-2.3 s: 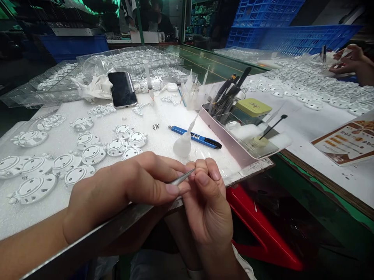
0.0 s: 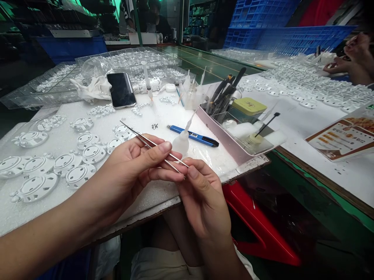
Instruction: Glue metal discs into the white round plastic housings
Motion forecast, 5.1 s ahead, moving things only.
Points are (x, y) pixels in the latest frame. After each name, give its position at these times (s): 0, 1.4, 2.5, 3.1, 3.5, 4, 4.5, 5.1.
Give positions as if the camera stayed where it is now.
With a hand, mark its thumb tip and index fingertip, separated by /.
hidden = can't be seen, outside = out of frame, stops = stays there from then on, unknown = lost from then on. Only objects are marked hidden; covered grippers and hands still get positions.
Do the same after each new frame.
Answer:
metal tweezers: (153, 145) (152, 148) (149, 146) (145, 141) (149, 142) (149, 142) (148, 142) (151, 145)
left hand: (177, 147)/(175, 150) (182, 149)/(175, 153) (180, 149)/(178, 156) (166, 142)/(163, 141) (166, 144)/(165, 143) (167, 144)/(163, 144) (169, 144)/(163, 144) (171, 148)/(166, 147)
right hand: (189, 166)/(190, 161) (193, 164)/(192, 163) (194, 166)/(195, 166) (180, 168)/(179, 164) (180, 168)/(179, 163) stops

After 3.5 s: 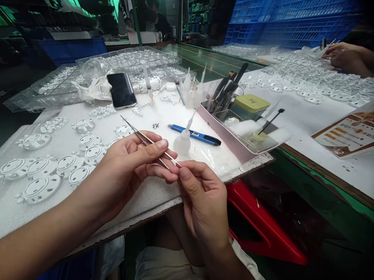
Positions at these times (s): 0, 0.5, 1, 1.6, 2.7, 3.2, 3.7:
left hand: (168, 144)/(166, 143) (168, 144)/(164, 144) (170, 144)/(164, 144) (172, 147)/(167, 147) (166, 150)/(169, 152) stops

